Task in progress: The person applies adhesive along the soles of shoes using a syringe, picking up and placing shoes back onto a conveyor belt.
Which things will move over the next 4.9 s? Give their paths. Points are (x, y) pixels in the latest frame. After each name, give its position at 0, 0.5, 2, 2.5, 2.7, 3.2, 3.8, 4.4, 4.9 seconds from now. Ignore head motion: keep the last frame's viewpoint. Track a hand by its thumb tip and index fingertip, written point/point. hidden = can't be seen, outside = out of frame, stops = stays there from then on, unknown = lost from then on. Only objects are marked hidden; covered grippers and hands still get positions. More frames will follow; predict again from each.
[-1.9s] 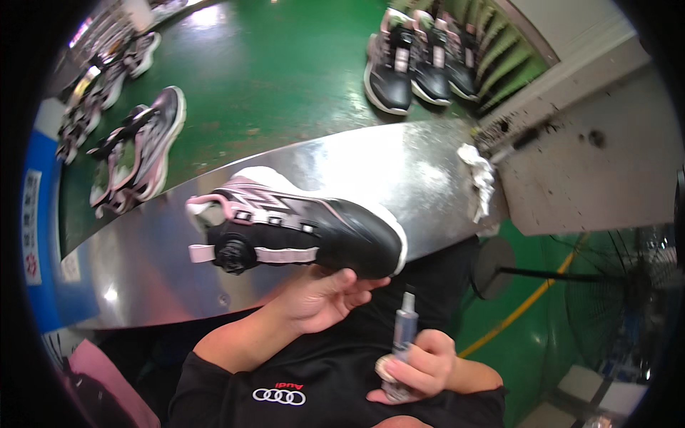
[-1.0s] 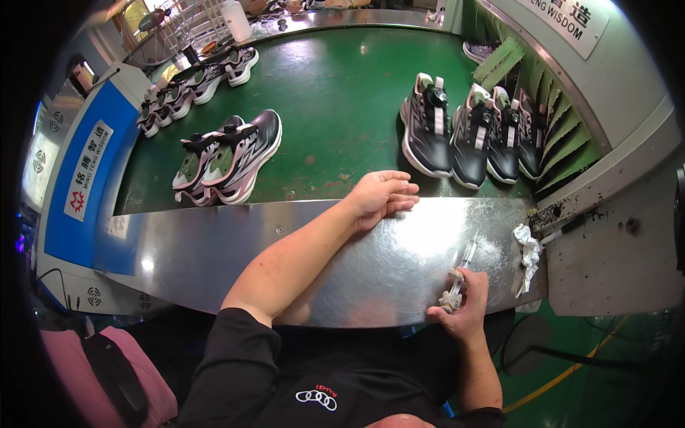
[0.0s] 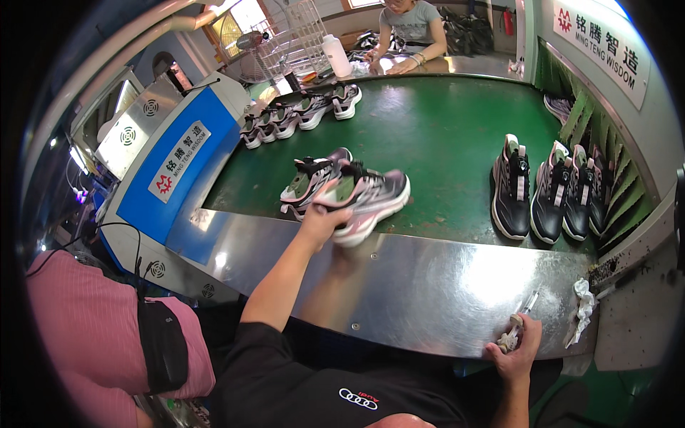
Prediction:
clear adhesive syringe: (520, 319) (534, 329) (467, 315) (471, 318) (474, 318) (479, 321) (473, 332) (462, 356) (458, 371)
black and pink sneaker: (364, 201) (407, 266) (419, 318) (422, 320) (421, 316) (417, 308) (410, 291) (404, 290) (402, 290)
left hand: (352, 216)/(340, 183) (368, 240)/(367, 220) (403, 306)/(417, 253) (405, 308)/(419, 256) (404, 304)/(419, 251) (402, 287)/(412, 237) (394, 252)/(423, 230) (382, 228)/(407, 222) (378, 221)/(405, 222)
right hand: (485, 345)/(519, 318) (517, 354)/(544, 323) (546, 395)/(489, 318) (554, 397)/(485, 322) (551, 397)/(489, 321) (529, 408)/(492, 325) (509, 402)/(480, 336) (489, 427)/(467, 363) outside/(463, 378)

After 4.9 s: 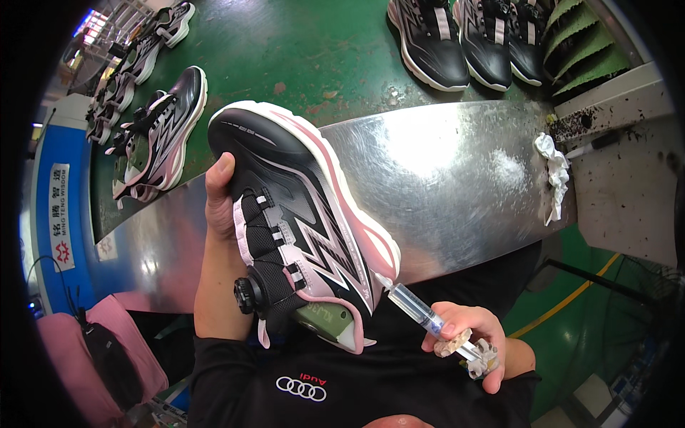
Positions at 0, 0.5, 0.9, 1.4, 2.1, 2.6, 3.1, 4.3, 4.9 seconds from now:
clear adhesive syringe: (429, 320) (429, 321) (424, 314) (399, 304) (388, 319) (388, 333) (428, 384) (463, 373) (444, 363)
black and pink sneaker: (302, 225) (310, 229) (296, 234) (281, 246) (301, 275) (326, 268) (336, 295) (415, 291) (374, 281)
left hand: (215, 155)/(259, 132) (218, 148)/(258, 130) (198, 172)/(230, 159) (186, 248)/(200, 228) (232, 327)/(238, 284) (285, 350)/(300, 294) (324, 350)/(362, 307) (412, 299)/(432, 273) (410, 295)/(438, 267)
right hand: (491, 398)/(439, 333) (482, 391)/(437, 330) (463, 386)/(425, 320) (422, 381)/(402, 313) (405, 397)/(392, 332) (403, 414)/(388, 348) outside/(427, 404) outside/(444, 400) (411, 394)/(421, 383)

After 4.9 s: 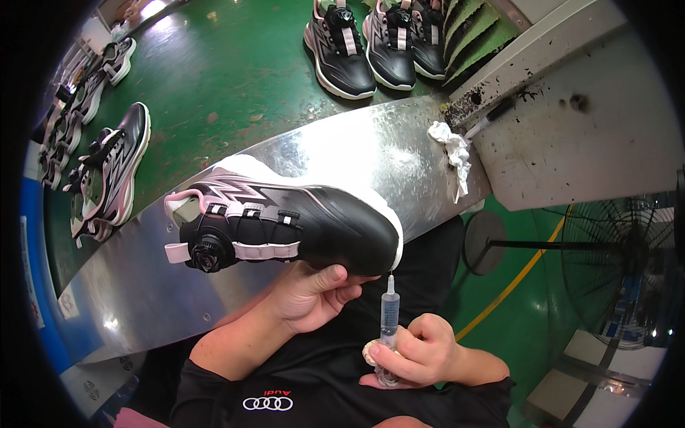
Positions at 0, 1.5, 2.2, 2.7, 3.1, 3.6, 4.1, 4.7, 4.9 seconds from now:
clear adhesive syringe: (389, 330) (397, 250) (435, 176) (427, 190) (422, 204) (407, 207) (404, 217) (343, 253) (325, 254)
black and pink sneaker: (285, 223) (306, 45) stops
black and pink sneaker: (116, 169) (116, 169) (151, 142) (147, 142) (171, 196) (219, 200) (223, 203) (215, 257) (210, 266)
left hand: (336, 269)/(355, 243) (273, 123)/(280, 121) (144, 188)/(123, 178) (153, 162)/(130, 143) (175, 243)/(132, 198) (164, 162)/(173, 161) (188, 151)/(200, 117) (226, 250)/(208, 173) (232, 259)/(210, 181)
right hand: (371, 369)/(372, 349) (402, 285)/(393, 248) (443, 202)/(443, 200) (434, 212)/(432, 204) (424, 244)/(414, 208) (402, 245)/(404, 194) (439, 307)/(405, 215) (528, 328)/(383, 246) (514, 322)/(353, 244)

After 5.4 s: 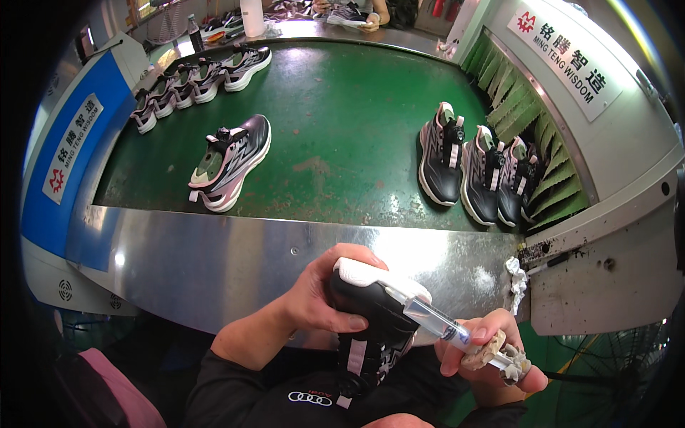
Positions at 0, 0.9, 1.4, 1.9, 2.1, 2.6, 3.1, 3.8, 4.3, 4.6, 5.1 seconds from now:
clear adhesive syringe: (454, 334) (451, 329) (437, 330) (429, 345) (424, 355) (423, 365) (419, 367) (410, 356) (400, 356) (399, 361) (402, 370)
black and pink sneaker: (375, 324) (368, 305) (362, 287) (352, 284) (350, 284) (341, 284) (322, 289) (280, 294) (284, 308) (309, 319) (353, 311)
left hand: (362, 329)/(373, 263) (343, 295)/(351, 229) (334, 251)/(357, 226) (316, 229)/(339, 211) (312, 222)/(343, 212) (307, 210)/(336, 206) (292, 207)/(312, 206) (220, 244)/(234, 241) (210, 307)/(219, 285) (240, 350)/(248, 318) (302, 384)/(315, 346)
right hand: (548, 384)/(475, 336) (515, 400)/(464, 334) (486, 390)/(445, 332) (474, 403)/(433, 350) (469, 411)/(431, 361) (462, 419)/(430, 371) (448, 421)/(424, 373) (425, 412)/(415, 362) (412, 414)/(405, 363) (408, 420)/(403, 369) outside/(405, 378)

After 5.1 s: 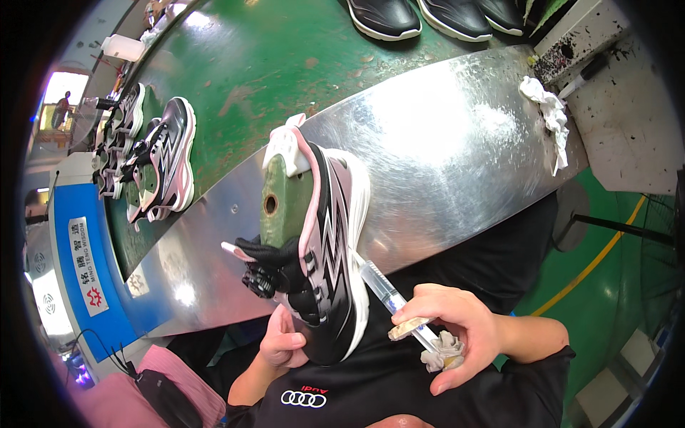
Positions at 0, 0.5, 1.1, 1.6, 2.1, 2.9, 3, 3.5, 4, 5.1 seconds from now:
clear adhesive syringe: (395, 303) (453, 351) (507, 358) (483, 343) (469, 325) (481, 166) (481, 162) (483, 164) (473, 163) (523, 202)
black and pink sneaker: (310, 241) (324, 244) (359, 226) (363, 215) (362, 194) (323, 210) (323, 192) (350, 6) stops
black and pink sneaker: (169, 157) (169, 157) (169, 157) (169, 157) (169, 157) (169, 157) (169, 157) (169, 157) (189, 130) (296, 192)
left hand: (302, 341)/(317, 285) (349, 331)/(378, 282) (415, 284)/(432, 231) (423, 264)/(439, 236) (419, 255)/(449, 221) (313, 300)/(331, 235) (312, 280)/(330, 219) (276, 140)/(272, 134) (192, 154)/(175, 143) (267, 121)/(262, 111)
right hand: (427, 391)/(396, 319) outside/(453, 377) outside/(497, 385) (452, 411)/(467, 372) (445, 368)/(448, 350) (451, 212)/(471, 162) (451, 208)/(472, 158) (451, 206)/(478, 159) (443, 209)/(468, 161) (511, 241)/(514, 177)

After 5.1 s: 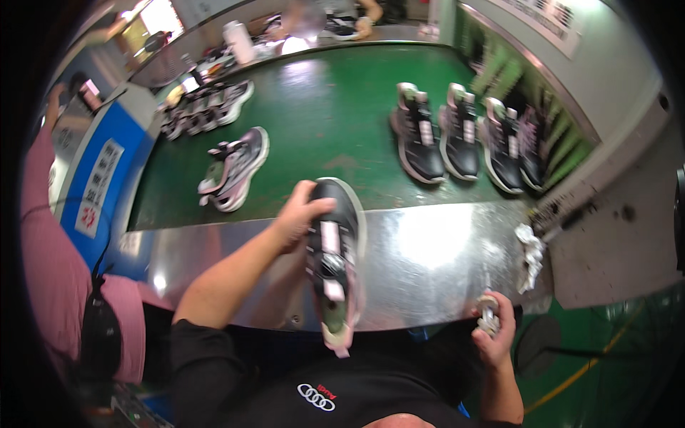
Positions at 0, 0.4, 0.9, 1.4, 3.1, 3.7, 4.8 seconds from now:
clear adhesive syringe: (488, 310) (460, 292) (412, 302) (402, 298) (401, 328) (403, 358) (393, 347)
black and pink sneaker: (335, 260) (296, 267) (252, 268) (248, 265) (338, 248) (341, 261) (301, 297)
left hand: (331, 202)/(324, 190) (323, 259)/(325, 208) (331, 299)/(328, 237) (330, 301)/(329, 241) (292, 215)/(321, 206) (292, 208)/(320, 205) (232, 273)/(242, 265)
right hand: (474, 334)/(486, 294) (523, 371)/(475, 288) (534, 356)/(430, 307) (529, 353)/(414, 301) (443, 395)/(403, 335) (443, 421)/(408, 364) (408, 408)/(395, 354)

